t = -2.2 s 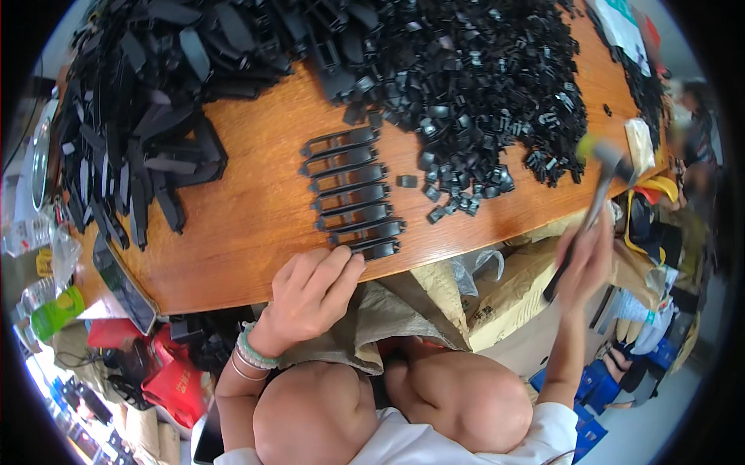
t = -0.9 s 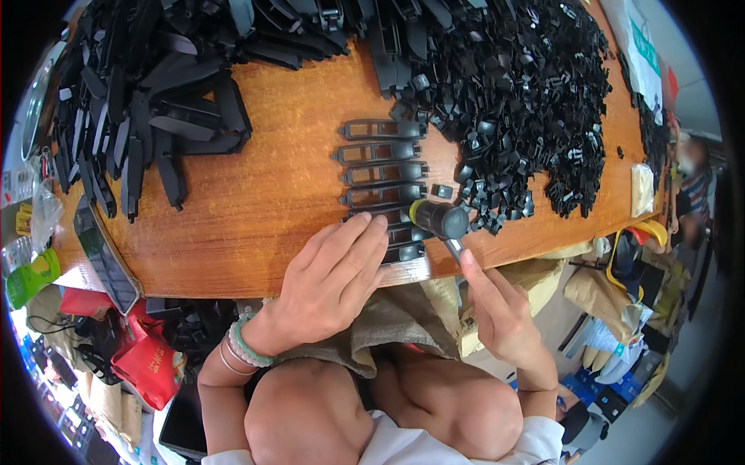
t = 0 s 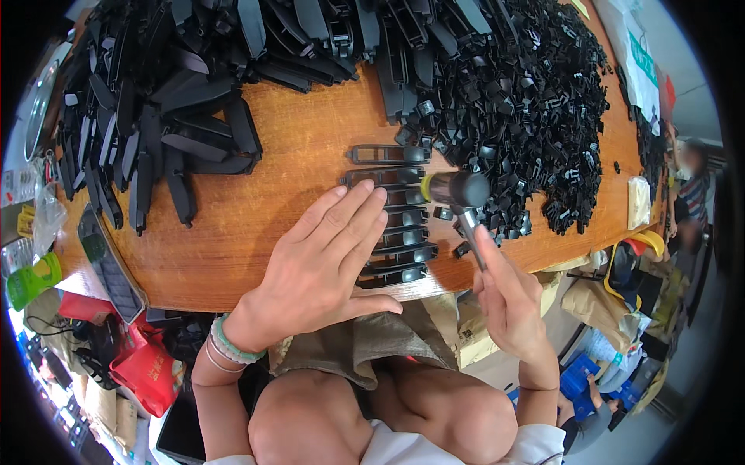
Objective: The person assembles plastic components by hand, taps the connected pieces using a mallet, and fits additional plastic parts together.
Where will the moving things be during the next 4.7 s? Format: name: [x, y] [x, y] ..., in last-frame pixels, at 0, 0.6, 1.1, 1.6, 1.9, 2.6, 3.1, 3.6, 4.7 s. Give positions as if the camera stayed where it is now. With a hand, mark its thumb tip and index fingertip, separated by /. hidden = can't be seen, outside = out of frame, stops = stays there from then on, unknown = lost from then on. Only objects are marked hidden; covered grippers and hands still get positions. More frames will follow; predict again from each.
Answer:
small mallet with black grip: [475, 236] [486, 201] [600, 223] [614, 215] [612, 222] stops
black slotted plastic housing: [388, 217] [388, 217] [388, 217] [390, 215] [383, 215] [413, 226] stops
black slotted plastic housing: [388, 198] [390, 197] [390, 197] [393, 195] [382, 196] [423, 209] stops
black slotted plastic housing: [383, 178] [382, 177] [385, 176] [388, 175] [372, 177] [422, 187] stops
black slotted plastic housing: [388, 155] [388, 156] [391, 156] [395, 157] [375, 160] [438, 177] stops
small black plastic clip: hidden hidden hidden hidden hidden hidden [559, 219] [393, 281] [391, 281]
left hand: [394, 304]/[379, 219] [402, 289]/[385, 181] [399, 284]/[389, 174] [402, 282]/[403, 179] [387, 261]/[391, 182] [371, 294]/[384, 286] [355, 283]/[366, 275] stops
right hand: [482, 282]/[479, 224] [503, 239]/[496, 188] [589, 232]/[604, 210] [596, 220]/[600, 209] [394, 315]/[398, 292] [464, 201]/[466, 180] [558, 229]/[565, 228] [407, 290]/[416, 285] [553, 219]/[562, 215]

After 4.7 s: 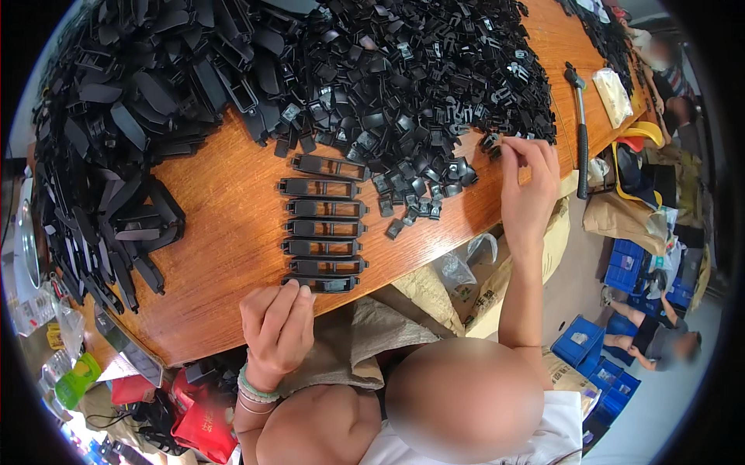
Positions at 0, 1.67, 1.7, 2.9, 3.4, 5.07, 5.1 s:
small black plastic clip: [494, 143] [331, 269] stops
small black plastic clip: hidden hidden hidden [497, 142] [334, 251] stops
left hand: [303, 296]/[303, 290] [309, 297]/[305, 296] [310, 297]/[305, 296] [313, 299]/[303, 287] [339, 292]/[316, 257] [360, 295]/[314, 239] [361, 294]/[316, 238]
right hand: [493, 153]/[501, 145] [354, 281]/[343, 264] [354, 281]/[343, 265] [501, 150]/[509, 142] [345, 253]/[345, 245] [365, 232]/[366, 222] [357, 234]/[358, 223]

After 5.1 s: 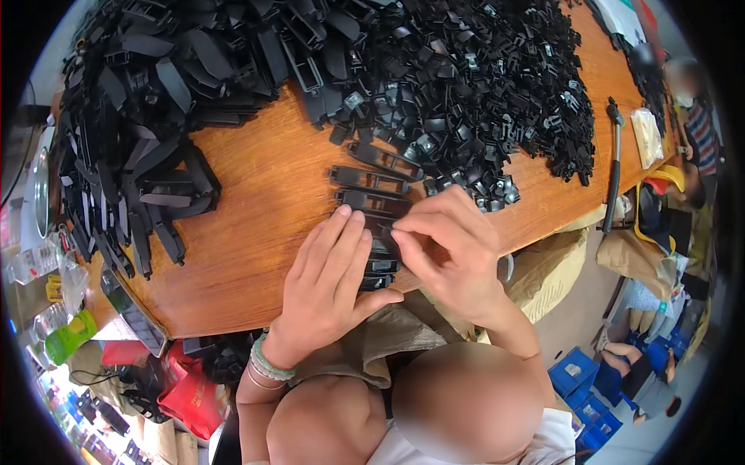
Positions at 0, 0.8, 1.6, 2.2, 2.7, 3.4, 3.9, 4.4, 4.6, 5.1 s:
small black plastic clip: hidden hidden [507, 179] [393, 206] [387, 205] stops
small black plastic clip: hidden hidden hidden hidden [564, 161] [535, 187] [384, 182] stops
left hand: [395, 295]/[362, 232] [391, 293]/[362, 235] [390, 280]/[358, 212] [397, 281]/[367, 212] [388, 274]/[359, 210] [383, 276]/[359, 210] [393, 269]/[354, 195] stops
right hand: [405, 234]/[410, 224] [432, 217]/[435, 211] [505, 189]/[515, 184] [404, 241]/[401, 207] [552, 167]/[563, 162] [531, 196]/[539, 179] [394, 196]/[393, 183] [391, 196]/[394, 183] [395, 193]/[392, 175] [390, 199]/[389, 188]

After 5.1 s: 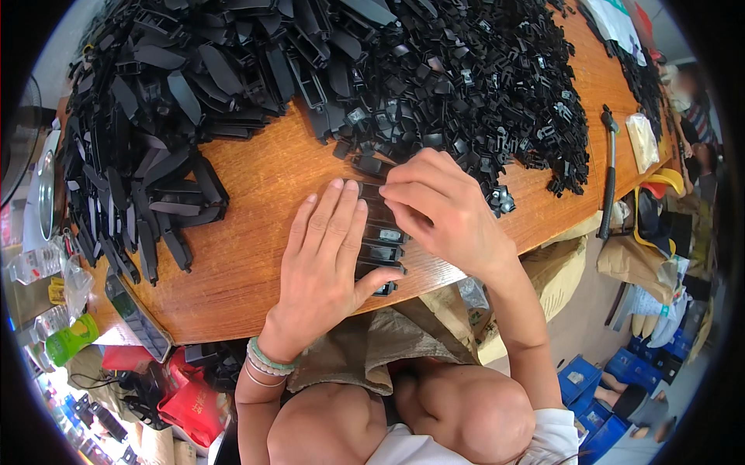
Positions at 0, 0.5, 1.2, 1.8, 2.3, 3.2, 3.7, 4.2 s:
smooth black plastic housing: hidden hidden hidden hidden hidden [295, 159] [411, 303] hidden
small black plastic clip: hidden hidden [540, 180] [394, 175] [394, 174] [404, 174] [404, 174] hidden
left hand: [396, 275]/[358, 203] [388, 272]/[357, 202] [384, 233]/[368, 164] [396, 241]/[372, 172] [398, 240]/[372, 173] [292, 174]/[293, 194] [334, 287]/[328, 272] [346, 315]/[342, 291]
right hand: [392, 209]/[391, 198] [529, 181]/[532, 167] [540, 188]/[544, 178] [402, 185]/[405, 175] [404, 190]/[405, 175] [419, 226]/[415, 208] [547, 253]/[455, 320] [468, 360]/[386, 351]

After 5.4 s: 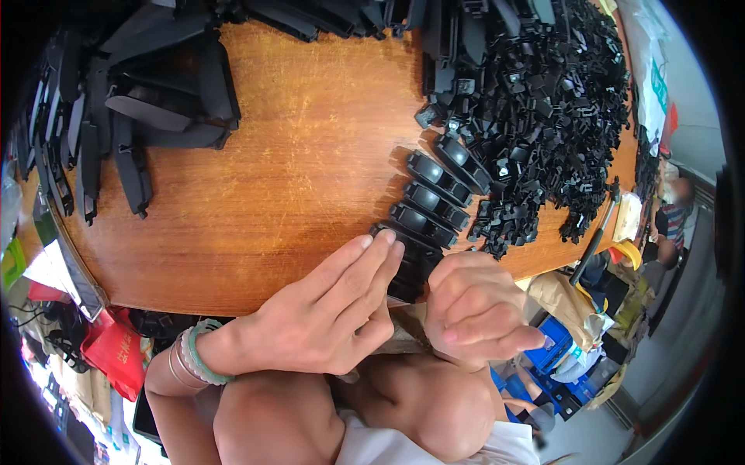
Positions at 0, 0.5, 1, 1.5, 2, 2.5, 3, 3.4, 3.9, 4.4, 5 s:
black slotted plastic housing: [398, 288] [398, 288] [383, 309] [368, 328] hidden hidden hidden hidden hidden hidden hidden
black slotted plastic housing: [404, 271] [404, 271] [390, 296] [375, 320] hidden hidden hidden hidden hidden hidden hidden
black slotted plastic housing: [407, 245] [411, 250] [395, 278] [379, 304] hidden hidden hidden hidden hidden hidden hidden
black slotted plastic housing: [424, 226] [421, 226] [421, 236] [389, 284] hidden hidden hidden hidden hidden hidden hidden
black slotted plastic housing: [436, 206] [436, 206] [431, 205] [417, 200] [419, 207] [386, 275] [379, 278] [373, 282] stops
black slotted plastic housing: [440, 178] [440, 178] [440, 178] [440, 178] [436, 189] [388, 256] [384, 259] stops
black slotted plastic housing: [463, 164] [463, 164] [463, 164] [463, 164] [456, 167] [402, 231] [404, 233] [394, 233] [397, 233] stops
smooth black plastic housing: hidden [467, 256] [464, 266] [494, 309] [484, 323] [448, 310] [417, 303] [390, 297] [423, 287] [451, 278] [449, 256]
left hand: [372, 296]/[345, 315] [387, 288]/[354, 307] [389, 286]/[388, 273] [351, 341]/[366, 318] [404, 236]/[454, 194] [356, 288]/[372, 261] [350, 290]/[368, 268] [357, 301]/[363, 269] [348, 289]/[371, 262] [352, 286]/[371, 261] [356, 293]/[371, 269]
right hand: [532, 343]/[448, 337] [594, 308]/[496, 322] [579, 321]/[481, 326] [587, 333]/[512, 349] [579, 331]/[502, 351] [572, 321]/[476, 351] [528, 351]/[431, 359] [504, 383]/[398, 367] [573, 314]/[464, 344] [586, 313]/[479, 338] [589, 290]/[482, 318]

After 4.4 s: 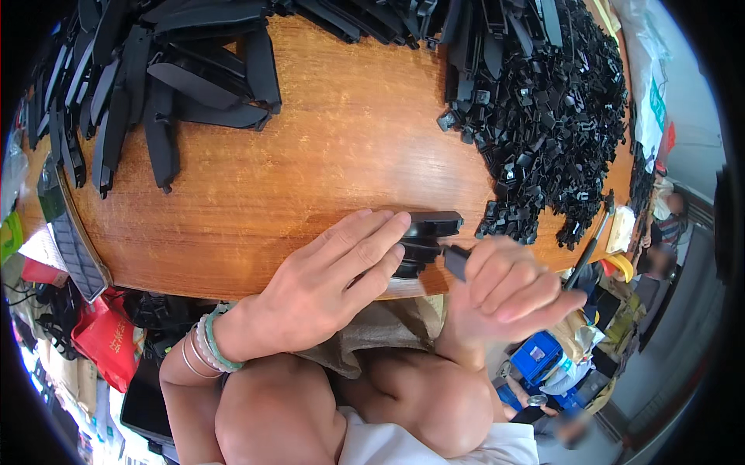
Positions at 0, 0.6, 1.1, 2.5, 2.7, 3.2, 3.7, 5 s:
smooth black plastic housing: [466, 266] [464, 244] [500, 289] [429, 289] [437, 291] [447, 282] [434, 282] [434, 241]
small black plastic clip: hidden hidden hidden [511, 277] [509, 312] [505, 281] [470, 271] [458, 241]
left hand: [370, 274]/[391, 250] [374, 280]/[391, 257] [380, 291]/[423, 254] [432, 288]/[427, 266] [432, 277]/[432, 261] [437, 286]/[442, 243] [427, 292]/[432, 260] unknown
right hand: [585, 300]/[491, 320] [587, 279]/[494, 302] [600, 301]/[535, 329] [487, 270]/[502, 268] [478, 296]/[499, 292] [466, 276]/[492, 277] [438, 291]/[457, 265] [266, 279]/[209, 253]

